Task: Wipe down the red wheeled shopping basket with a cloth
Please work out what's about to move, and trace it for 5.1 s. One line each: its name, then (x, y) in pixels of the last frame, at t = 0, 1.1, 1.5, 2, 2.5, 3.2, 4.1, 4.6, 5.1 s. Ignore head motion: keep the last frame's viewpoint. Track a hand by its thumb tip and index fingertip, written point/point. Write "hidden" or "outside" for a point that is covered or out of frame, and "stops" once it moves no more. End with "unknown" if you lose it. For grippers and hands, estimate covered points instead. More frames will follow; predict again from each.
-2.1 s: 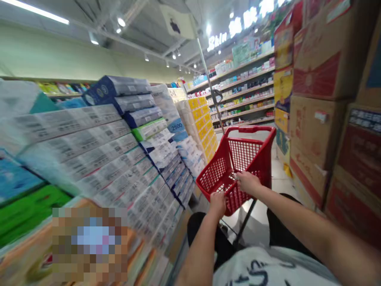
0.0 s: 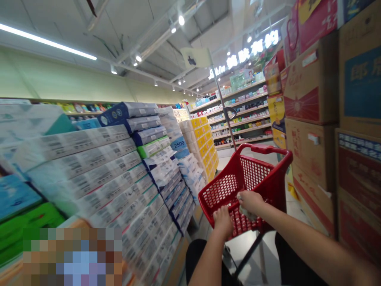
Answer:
small whitish cloth: (245, 208) (246, 208) (250, 207) (251, 203) (250, 207) (249, 213) (244, 229) (244, 235) (240, 228)

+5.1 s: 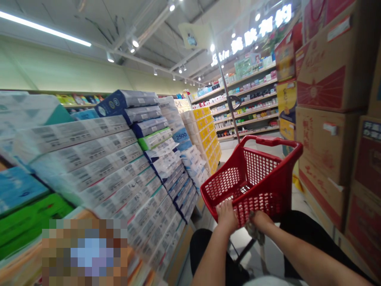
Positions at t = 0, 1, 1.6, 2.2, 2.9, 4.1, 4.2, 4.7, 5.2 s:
small whitish cloth: (244, 220) (237, 208) (249, 202) (255, 201) (258, 196) (253, 200) (254, 196) (254, 202) (252, 207)
left hand: (235, 211)/(231, 201) (230, 209)/(229, 200) (231, 210)/(229, 200) (229, 210)/(228, 200) (244, 204)/(240, 192) (235, 208)/(235, 194) stops

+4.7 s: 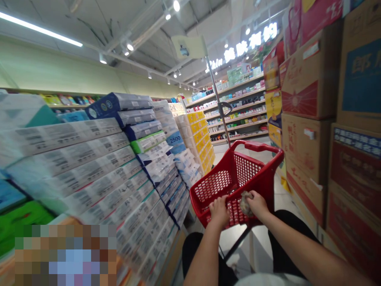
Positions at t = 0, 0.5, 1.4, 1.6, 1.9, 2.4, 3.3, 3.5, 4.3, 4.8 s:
small whitish cloth: (246, 203) (244, 209) (223, 192) (228, 191) (231, 189) (230, 192) (221, 192) (220, 193) hidden hidden
left hand: (228, 210)/(227, 197) (228, 211)/(227, 197) (229, 205)/(226, 190) (231, 199)/(228, 186) (233, 190)/(231, 189) (230, 193)/(231, 194) (223, 192)/(225, 193) (223, 192)/(224, 193) (228, 196)/(226, 196) (228, 196)/(224, 196)
right hand: (249, 197)/(248, 196) (247, 202)/(245, 201) (230, 192)/(228, 194) (231, 192)/(227, 191) (246, 186)/(247, 184) (242, 189)/(245, 186) (236, 190)/(240, 189) stops

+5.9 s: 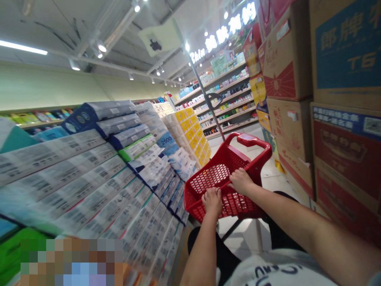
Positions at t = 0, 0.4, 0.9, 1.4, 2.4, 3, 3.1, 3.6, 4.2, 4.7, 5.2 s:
left hand: (219, 191)/(217, 190) (222, 188)/(220, 189) (221, 190)/(218, 187) (223, 187)/(223, 185) stops

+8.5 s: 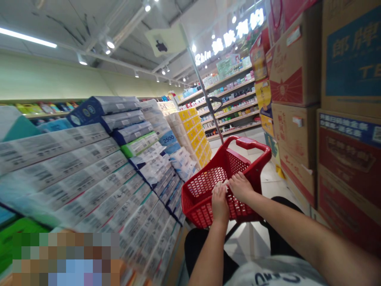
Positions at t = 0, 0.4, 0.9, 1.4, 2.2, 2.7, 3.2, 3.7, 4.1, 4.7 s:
left hand: (222, 195)/(226, 185) (223, 195)/(223, 183) (221, 196)/(223, 185) (219, 197)/(220, 186) (224, 192)/(226, 184) (222, 194)/(222, 183) (223, 197)/(218, 183) (223, 192)/(225, 186) (223, 194)/(222, 182) (221, 196)/(220, 184)
right hand: (230, 184)/(231, 184) (229, 184)/(231, 184) (230, 184)/(231, 184) (228, 184)/(229, 184) (227, 184)/(229, 185) (224, 190)/(225, 186) (225, 190)/(225, 188) (227, 190)/(223, 184) (225, 191)/(224, 187) (232, 184)/(228, 183)

